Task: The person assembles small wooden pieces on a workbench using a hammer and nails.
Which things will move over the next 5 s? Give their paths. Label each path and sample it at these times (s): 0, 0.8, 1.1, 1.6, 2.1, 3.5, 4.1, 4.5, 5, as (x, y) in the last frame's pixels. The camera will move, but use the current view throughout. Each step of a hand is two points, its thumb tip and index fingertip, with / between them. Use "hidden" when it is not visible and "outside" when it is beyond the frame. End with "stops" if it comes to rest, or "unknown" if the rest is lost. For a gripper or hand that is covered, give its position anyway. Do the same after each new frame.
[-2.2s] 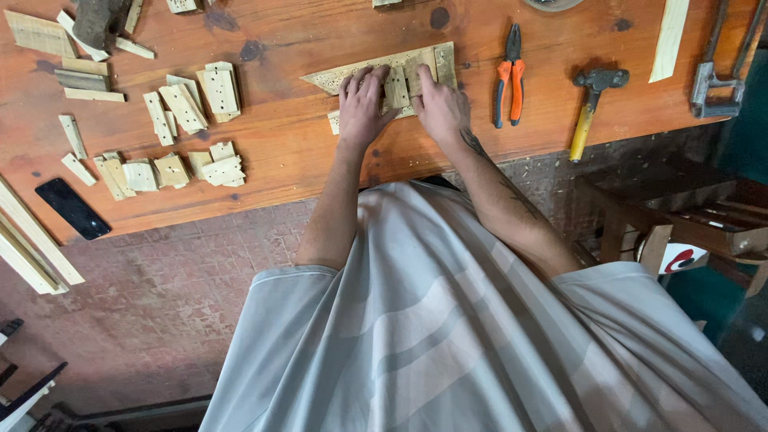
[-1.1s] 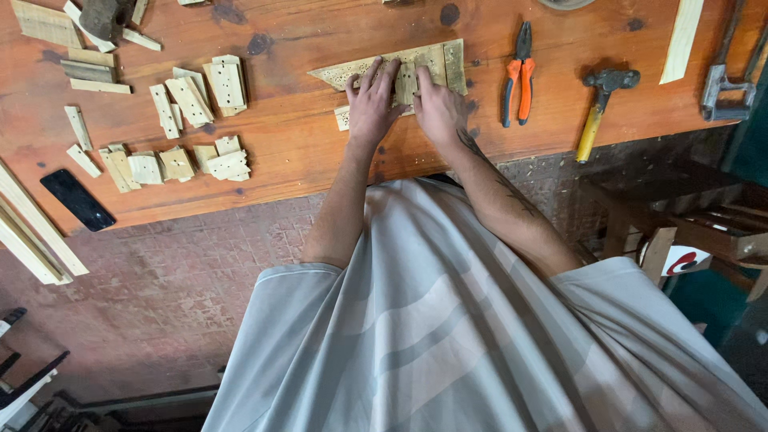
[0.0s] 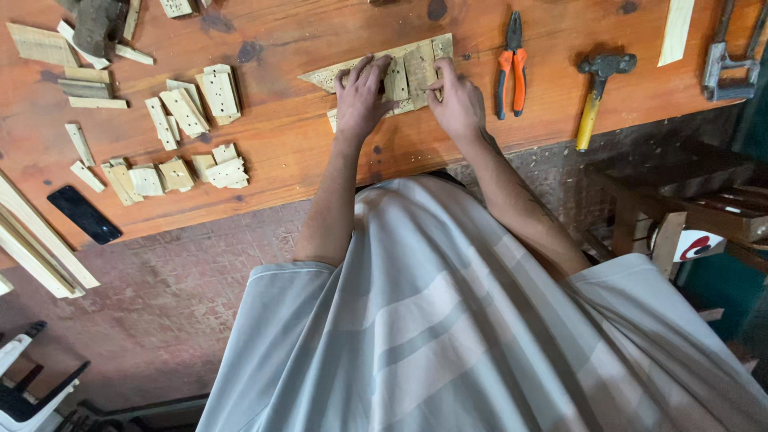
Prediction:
hammer with yellow handle: (595, 94) (595, 94) (595, 94) (595, 94) (595, 94) (595, 94) (595, 94) (602, 94) (429, 113)
left hand: (397, 108)/(387, 60) (386, 108)/(378, 52) (382, 107)/(383, 58) (383, 107)/(385, 58) (385, 109)/(385, 59) (397, 97)/(398, 93) stops
right hand: (430, 92)/(435, 71) (419, 100)/(424, 78) (416, 97)/(420, 76) (404, 94)/(404, 76) (402, 97)/(403, 72) (401, 96)/(406, 76) (570, 100)/(609, 103) (571, 109)/(585, 117) (435, 134)/(445, 133)

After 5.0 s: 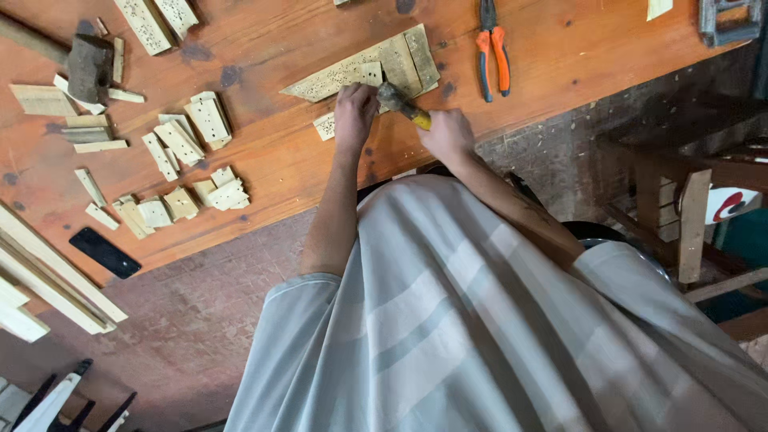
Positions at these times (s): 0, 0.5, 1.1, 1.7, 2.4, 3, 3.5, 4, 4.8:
hammer with yellow handle: (408, 109) (403, 106) (405, 114) (408, 103) (404, 106) (494, 74) (560, 44) (407, 102) (483, 58)
left hand: (375, 96)/(376, 98) (377, 96)/(376, 94) (362, 104)/(353, 87) (363, 105)/(356, 84) (363, 105)/(357, 91) (360, 114)/(374, 92) (371, 104)/(367, 78) (369, 128)/(364, 100) (382, 123)/(371, 90)
right hand: (420, 129)/(430, 126) (421, 122)/(431, 121) (421, 123)/(432, 129) (426, 112)/(432, 122) (422, 120)/(429, 122) (485, 91)/(494, 102) (532, 62)/(547, 76) (418, 123)/(431, 114) (474, 68)/(496, 66)

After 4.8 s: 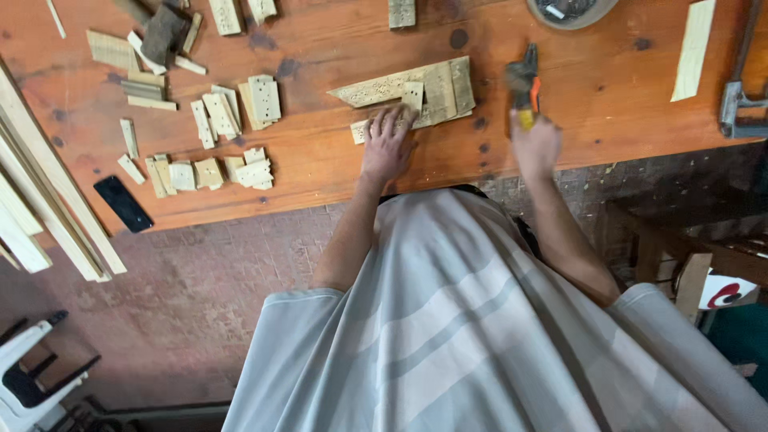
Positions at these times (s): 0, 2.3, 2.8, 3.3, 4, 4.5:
hammer with yellow handle: (523, 102) (591, 92) stops
left hand: (416, 142)/(414, 110) (415, 120)/(397, 70) (413, 124)/(405, 77) (411, 123)/(406, 79) (415, 121)/(406, 80) (404, 142)/(387, 75)

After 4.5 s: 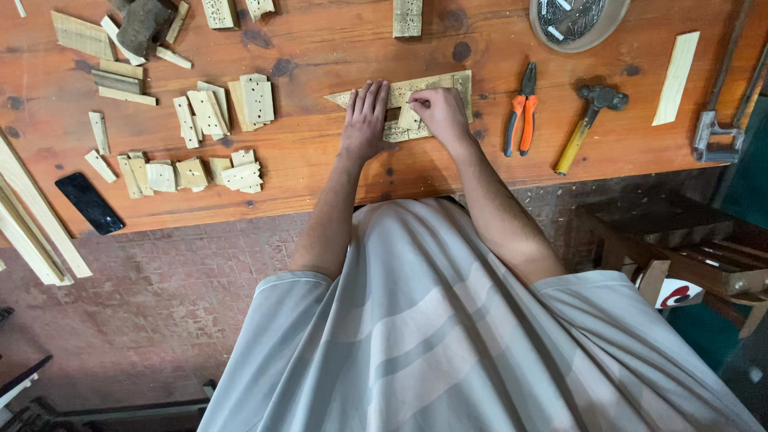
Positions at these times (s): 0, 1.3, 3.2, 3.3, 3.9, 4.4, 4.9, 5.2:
hammer with yellow handle: (588, 120) (588, 120) (588, 120) (601, 118) (488, 128) (430, 122) (437, 127) (431, 118)
left hand: (398, 151)/(384, 83) (406, 147)/(387, 83) (407, 99)/(408, 98) (408, 99)/(409, 97) (409, 99)/(410, 101) (407, 100)/(404, 97) (381, 109)/(358, 80) (375, 111)/(351, 82)
right hand: (409, 102)/(409, 103) (408, 101)/(406, 101) (575, 117)/(611, 132) (569, 126)/(597, 134) (473, 141)/(478, 151) (436, 139)/(446, 140) (445, 138)/(453, 146) (441, 127)/(450, 139)

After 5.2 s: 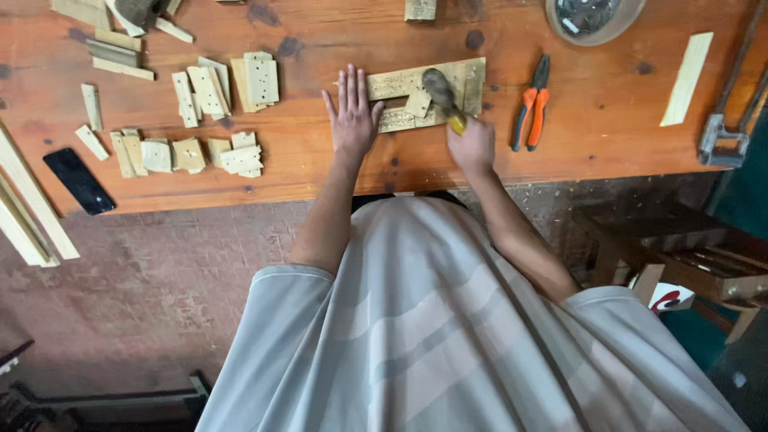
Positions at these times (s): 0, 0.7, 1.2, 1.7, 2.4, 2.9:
hammer with yellow handle: (448, 104) (504, 122) (552, 148) (434, 101) (597, 130) (594, 131)
left hand: (383, 99)/(360, 68) (419, 99)/(409, 76) (414, 97)/(397, 65) (397, 112)/(375, 77) (402, 127)/(402, 99) (408, 169)/(405, 139)
right hand: (450, 119)/(458, 132) (499, 139)/(501, 152) (533, 162)/(538, 170) (441, 123)/(454, 124) (570, 141)/(577, 157) (563, 148)/(583, 151)

